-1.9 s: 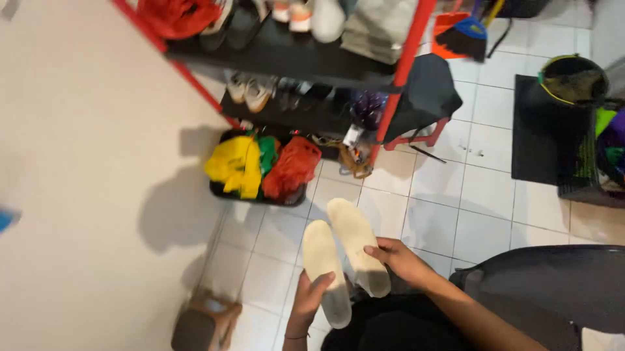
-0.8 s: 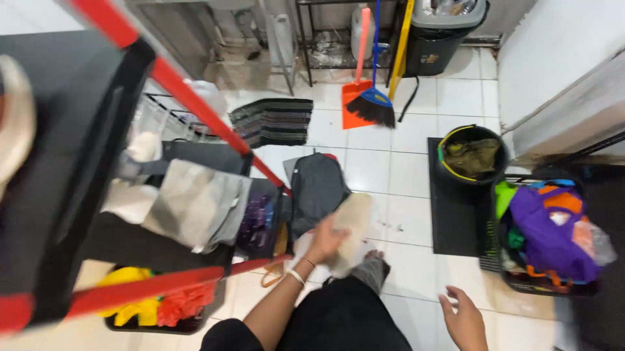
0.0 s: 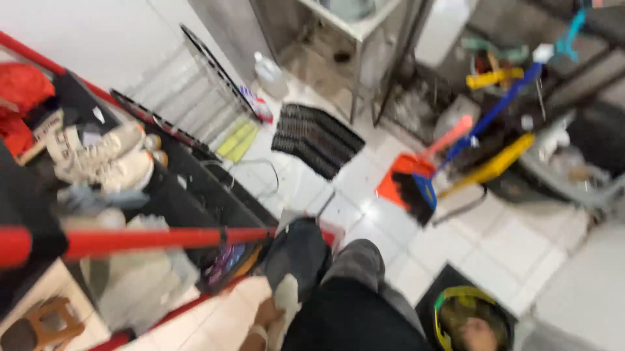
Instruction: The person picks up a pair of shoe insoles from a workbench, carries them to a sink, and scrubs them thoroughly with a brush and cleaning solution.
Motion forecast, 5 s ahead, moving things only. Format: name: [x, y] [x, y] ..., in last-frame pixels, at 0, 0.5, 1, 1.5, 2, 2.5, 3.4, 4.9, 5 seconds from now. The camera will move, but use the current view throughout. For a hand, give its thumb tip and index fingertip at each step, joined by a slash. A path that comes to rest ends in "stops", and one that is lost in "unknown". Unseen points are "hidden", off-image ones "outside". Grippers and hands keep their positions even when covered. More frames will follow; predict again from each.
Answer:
cream shoe insole: [283, 307] [297, 222] [249, 139] [240, 106] [223, 17] outside [222, 10] outside outside
cream shoe insole: [285, 307] [298, 218] [250, 132] [241, 101] [223, 6] outside outside outside outside
left hand: [283, 307]/[279, 298] [297, 211]/[288, 214] [247, 114]/[237, 126] [244, 80]/[245, 93] outside outside outside outside outside
right hand: [443, 292]/[444, 294] [392, 116]/[384, 117] outside outside outside outside outside outside outside

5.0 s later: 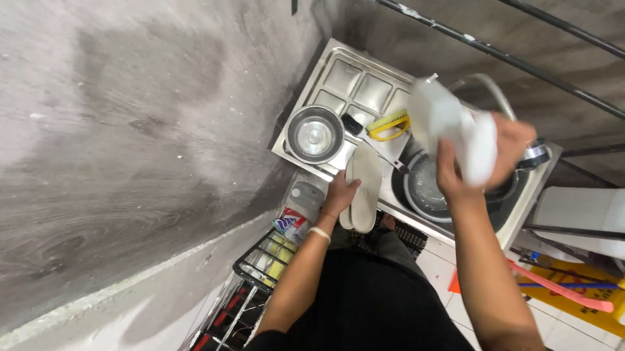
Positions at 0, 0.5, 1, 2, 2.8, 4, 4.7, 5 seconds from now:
cream shoe insole: [352, 190] [352, 186] [353, 182] [356, 183] [361, 161] stops
cream shoe insole: [365, 187] [369, 195] [369, 195] [394, 166] stops
white spray bottle: [449, 125] [485, 273] [500, 285] [474, 253] [447, 229] [420, 222] [425, 214] [416, 208]
yellow scrub brush: [389, 126] [389, 121] [378, 91] stops
long white brush: [376, 146] [376, 146] [367, 137] [364, 101] stops
left hand: [356, 181]/[350, 173] [386, 133]/[391, 126] [395, 163]/[402, 159] [400, 181]/[379, 161] [391, 220]/[373, 194] [313, 262]/[304, 257] [317, 261]/[314, 261] [314, 266]/[310, 267]
right hand: [445, 134]/[472, 123] [479, 249]/[493, 241] [483, 266]/[488, 261] [456, 237]/[462, 240] [434, 206]/[443, 217] [411, 216]/[420, 219] [419, 206]/[428, 211] [409, 200]/[417, 207]

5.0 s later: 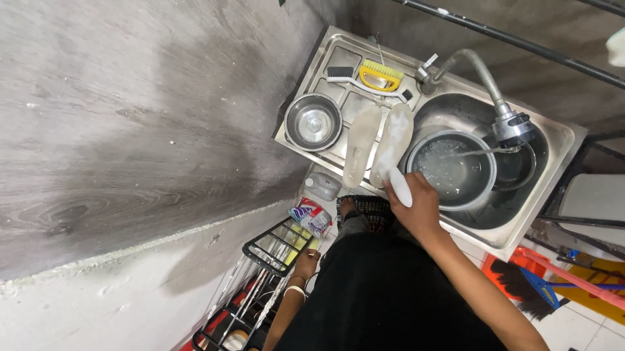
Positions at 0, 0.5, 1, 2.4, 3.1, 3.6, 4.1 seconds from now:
white spray bottle: [402, 191] [392, 188] [384, 191] [383, 188] [388, 195] [346, 117] outside
left hand: [318, 250]/[316, 252] [317, 253]/[315, 254] [318, 256]/[316, 257] [319, 256]/[316, 256] [312, 250]/[312, 250] [305, 166]/[304, 159] [303, 221]/[305, 221]
right hand: [389, 181]/[399, 189] [376, 176]/[390, 187] [368, 182]/[382, 192] [367, 182]/[383, 187] [363, 175]/[375, 179] [328, 104]/[347, 96] outside

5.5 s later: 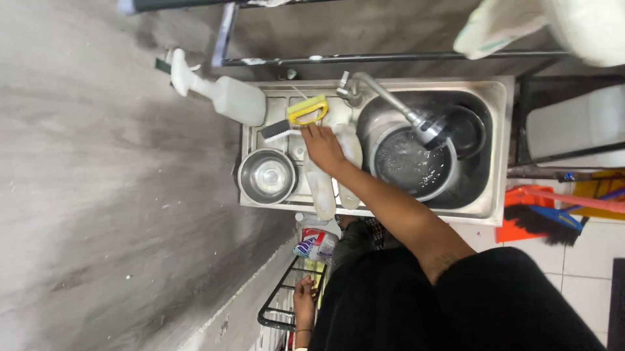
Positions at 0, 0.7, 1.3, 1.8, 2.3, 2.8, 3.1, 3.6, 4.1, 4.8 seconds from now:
cream shoe insole: [319, 183] [319, 183] [319, 183] [318, 181] [317, 179] [304, 170] [307, 174] [274, 173] stops
cream shoe insole: [349, 163] [349, 163] [349, 163] [349, 163] [349, 163] [349, 163] [349, 163] [349, 163] [343, 162] [332, 180]
long white brush: [298, 131] [444, 174] [446, 169] [467, 192] [467, 188] [473, 200] [477, 200] [456, 203] [441, 199] [401, 136]
left hand: [310, 281]/[311, 278] [337, 226]/[310, 221] [343, 229]/[336, 233] [344, 75]/[350, 73] [331, 164]/[310, 155] [311, 206]/[285, 206] [313, 211]/[291, 202] [282, 210]/[259, 204] [344, 207]/[318, 190] [321, 212]/[300, 198]
right hand: [317, 142]/[304, 130] [451, 189]/[447, 179] [450, 181]/[447, 173] [461, 195]/[463, 179] [462, 191]/[465, 177] [449, 210]/[450, 195] [451, 210]/[454, 195] [432, 217]/[434, 203] [410, 209]/[415, 197] [346, 171]/[349, 162]

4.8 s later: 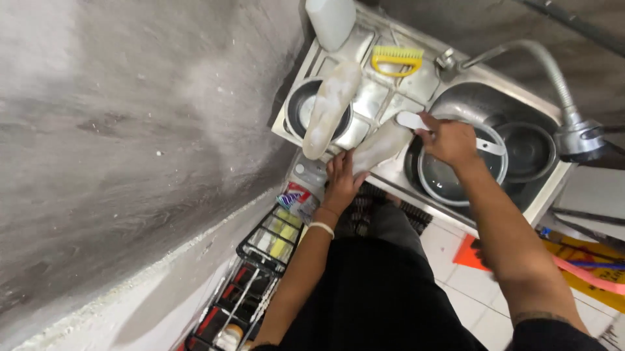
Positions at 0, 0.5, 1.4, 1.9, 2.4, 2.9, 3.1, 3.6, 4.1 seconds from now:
long white brush: [449, 134] [446, 129] [457, 103] [414, 124] [421, 119] [447, 109] [438, 111] [418, 149] [419, 163]
right hand: [415, 144]/[420, 136] [411, 137]/[411, 120] [422, 122]/[412, 108] [397, 137]/[389, 126] [387, 145]/[385, 134] [414, 133]/[409, 114] [406, 130]/[399, 116] [400, 152]/[400, 146] [407, 162]/[415, 160]

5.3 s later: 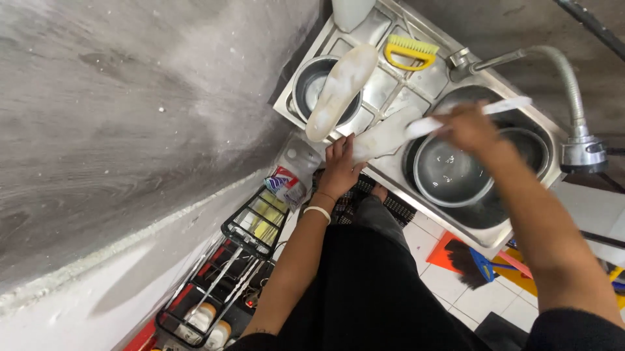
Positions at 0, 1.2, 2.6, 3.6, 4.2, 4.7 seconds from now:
long white brush: [468, 115] [426, 144] [474, 108] [460, 102] [461, 112] [455, 115]
right hand: [429, 141]/[423, 135] [398, 159]/[392, 143] [427, 121]/[425, 104] [412, 120]/[409, 106] [424, 124]/[419, 114] [416, 134]/[415, 120]

